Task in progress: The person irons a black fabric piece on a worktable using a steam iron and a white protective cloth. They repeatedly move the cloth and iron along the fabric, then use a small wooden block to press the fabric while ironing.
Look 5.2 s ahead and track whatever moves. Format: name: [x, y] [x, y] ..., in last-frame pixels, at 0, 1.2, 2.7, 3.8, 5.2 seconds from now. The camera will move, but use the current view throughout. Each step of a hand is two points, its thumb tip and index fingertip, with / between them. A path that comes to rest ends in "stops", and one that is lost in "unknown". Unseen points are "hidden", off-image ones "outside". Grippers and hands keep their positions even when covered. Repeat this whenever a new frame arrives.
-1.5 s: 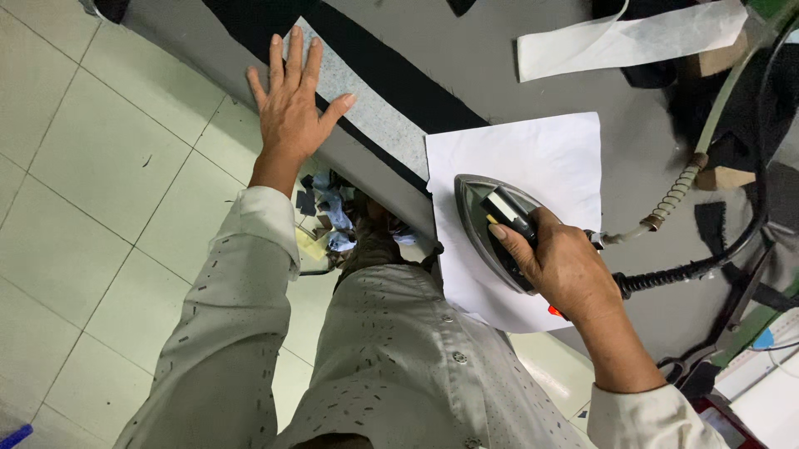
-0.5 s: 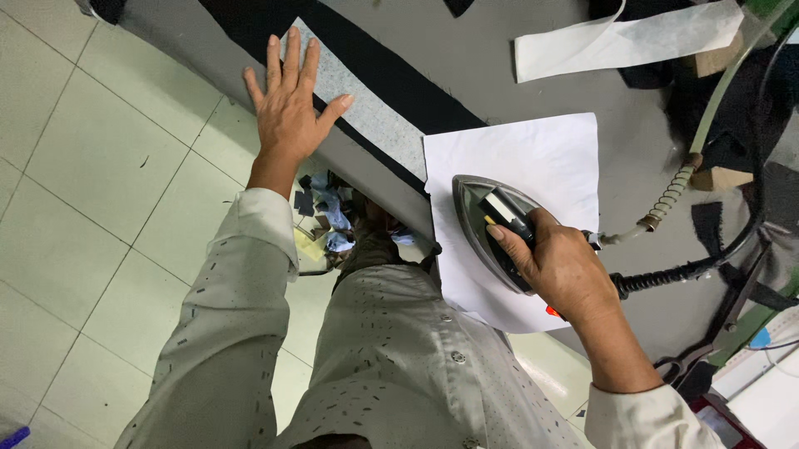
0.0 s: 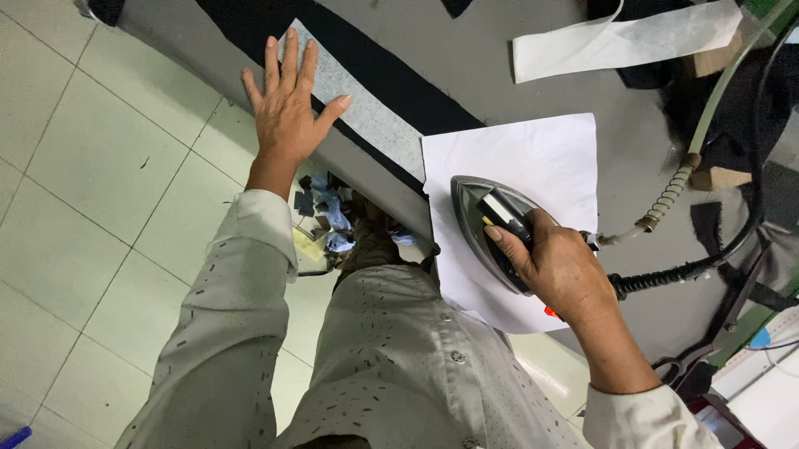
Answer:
steam iron with black handle: [512, 238] [523, 249] [555, 268] [420, 193] [395, 165]
white protective pressing sheet: [512, 218] [514, 218] [508, 235] [441, 181] [441, 181]
left hand: [348, 99]/[310, 41] [437, 138]/[419, 113] [449, 145]/[453, 108] [339, 93]/[311, 46] [341, 95]/[312, 46]
right hand: [494, 230]/[529, 244] [504, 244]/[529, 249] [553, 235]/[575, 263] [387, 172]/[435, 180] [358, 141]/[411, 156]

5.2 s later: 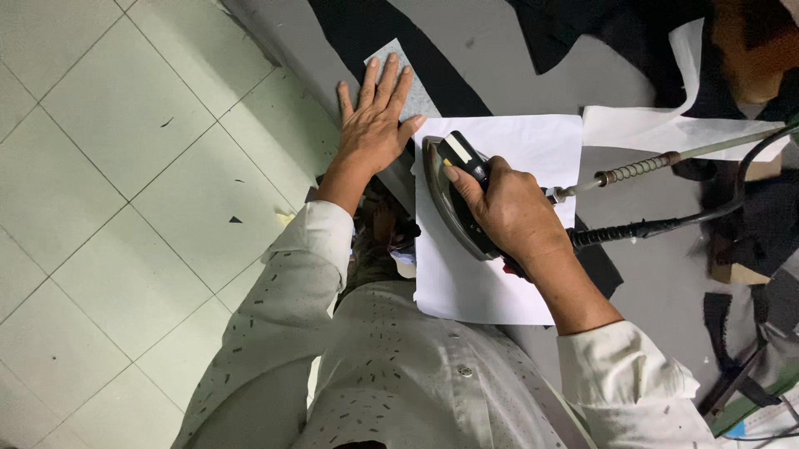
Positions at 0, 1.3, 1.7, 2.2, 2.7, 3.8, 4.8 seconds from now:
steam iron with black handle: [474, 197] [473, 195] [473, 195] [475, 195] [474, 195] [494, 235] [553, 243]
left hand: [424, 118]/[407, 66] [423, 118]/[406, 67] [424, 119]/[407, 66] [424, 118]/[407, 67] [423, 119]/[408, 66] [422, 119]/[405, 69] [412, 119]/[397, 103]
right hand: [450, 168]/[487, 192] [448, 165]/[484, 187] [448, 165]/[483, 188] [449, 168]/[486, 185] [449, 165]/[485, 187] [466, 203]/[488, 218] [543, 195]/[558, 221]

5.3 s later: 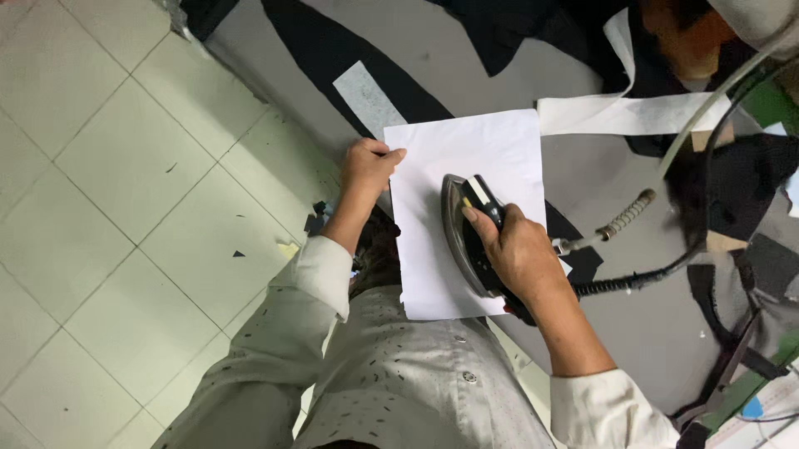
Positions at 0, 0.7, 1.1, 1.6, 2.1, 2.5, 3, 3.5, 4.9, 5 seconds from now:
steam iron with black handle: [494, 243] [482, 247] [517, 291] [498, 270] [474, 214] [446, 179] [448, 178] [468, 204] [434, 179] [438, 178]
white protective pressing sheet: [469, 213] [472, 214] [489, 231] [470, 238] [472, 213] stops
left hand: [402, 152]/[388, 151] [429, 171]/[415, 166] [470, 267]/[458, 267] [399, 189]/[419, 184] [377, 102]/[351, 62] [367, 94]/[347, 63] [454, 218]/[433, 209] [464, 236]/[445, 204] [387, 121]/[368, 77] [388, 126]/[368, 79]
right hand: [477, 207]/[500, 230] [464, 219]/[492, 234] [496, 264]/[521, 284] [482, 248]/[508, 266] [453, 198]/[487, 213] [421, 151]/[460, 171] [416, 140]/[457, 161] [439, 166]/[474, 187] [399, 150]/[432, 167] [406, 149]/[435, 167]

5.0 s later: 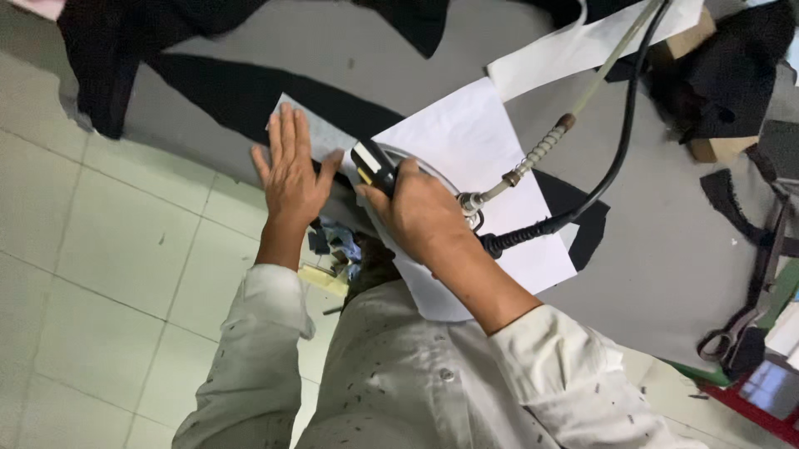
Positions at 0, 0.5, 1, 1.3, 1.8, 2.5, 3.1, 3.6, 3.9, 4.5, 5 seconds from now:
steam iron with black handle: [409, 200] [443, 198] [402, 205] [385, 198] [425, 208] [497, 246] [568, 286] [615, 332] [442, 249] [393, 211] [410, 222]
white protective pressing sheet: [462, 202] [462, 202] [462, 202] [462, 202] [461, 217] [484, 208] [509, 214] [564, 13] [505, 34] stops
left hand: [340, 154]/[299, 113] [363, 176]/[299, 111] [353, 169]/[320, 116] [350, 180]/[343, 132] [368, 163]/[352, 141] [486, 163]/[477, 167] [584, 197]/[568, 202] outside [376, 65]/[341, 11] [333, 140]/[308, 88] [345, 149]/[308, 85]
right hand: [365, 186]/[402, 186] [395, 181]/[432, 191] [369, 193]/[408, 205] [352, 167]/[392, 187] [398, 170]/[437, 191] [481, 195]/[506, 218] [565, 245]/[584, 272] [625, 305]/[634, 335] [400, 244]/[437, 242] [346, 203]/[391, 219] [385, 207]/[424, 223]

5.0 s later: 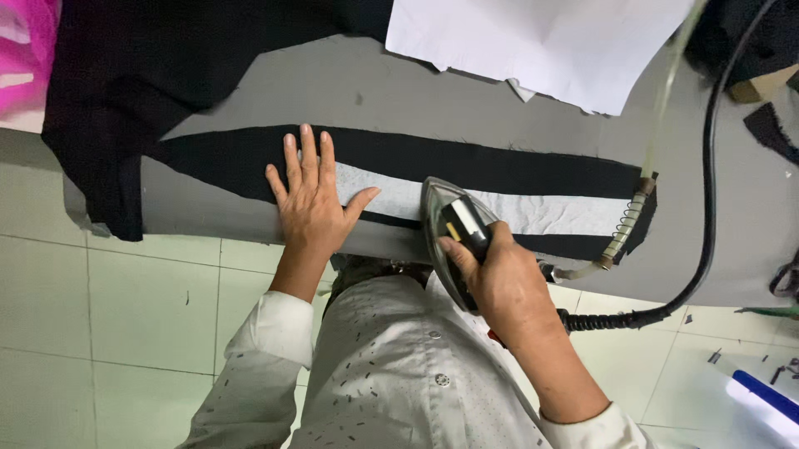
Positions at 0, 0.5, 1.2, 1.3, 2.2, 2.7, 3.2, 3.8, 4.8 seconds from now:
steam iron with black handle: [472, 249] [505, 255] [530, 260] [535, 262] [573, 272] [590, 274] [614, 276] [635, 277] [695, 290]
right hand: [445, 243]/[484, 245] [489, 234]/[526, 248] [516, 237]/[552, 254] [529, 238]/[562, 254] [581, 239]/[606, 271] [599, 245]/[625, 280] [632, 246]/[648, 273] [661, 248]/[677, 276] [723, 258]/[727, 283]

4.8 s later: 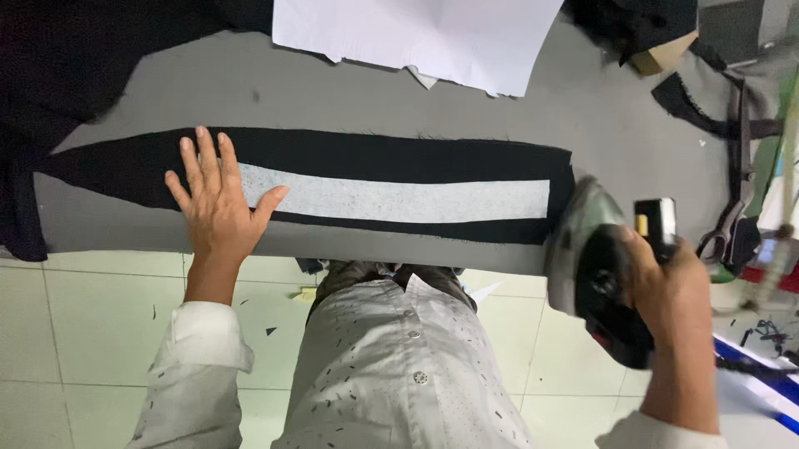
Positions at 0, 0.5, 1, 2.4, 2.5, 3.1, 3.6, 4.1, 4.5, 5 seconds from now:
steam iron with black handle: [607, 264] [385, 214] [295, 212] [440, 211] [441, 209] [445, 212] [447, 214] [597, 261] [597, 285] [593, 279]
left hand: [284, 188]/[219, 136] [248, 187]/[213, 148] [255, 186]/[203, 142] [294, 185]/[222, 139] [293, 184]/[221, 138] [294, 186]/[222, 140] [296, 187]/[224, 139] [392, 210]/[382, 184] [476, 211]/[467, 219] [457, 210]/[463, 186]
right hand: [627, 230]/[637, 255] [331, 238]/[385, 217] [234, 225]/[288, 211] [400, 196]/[445, 199] [403, 195]/[448, 197] [408, 194]/[453, 196] [412, 196]/[452, 197] [607, 224]/[625, 250] [614, 256]/[621, 284] [599, 255]/[617, 280]

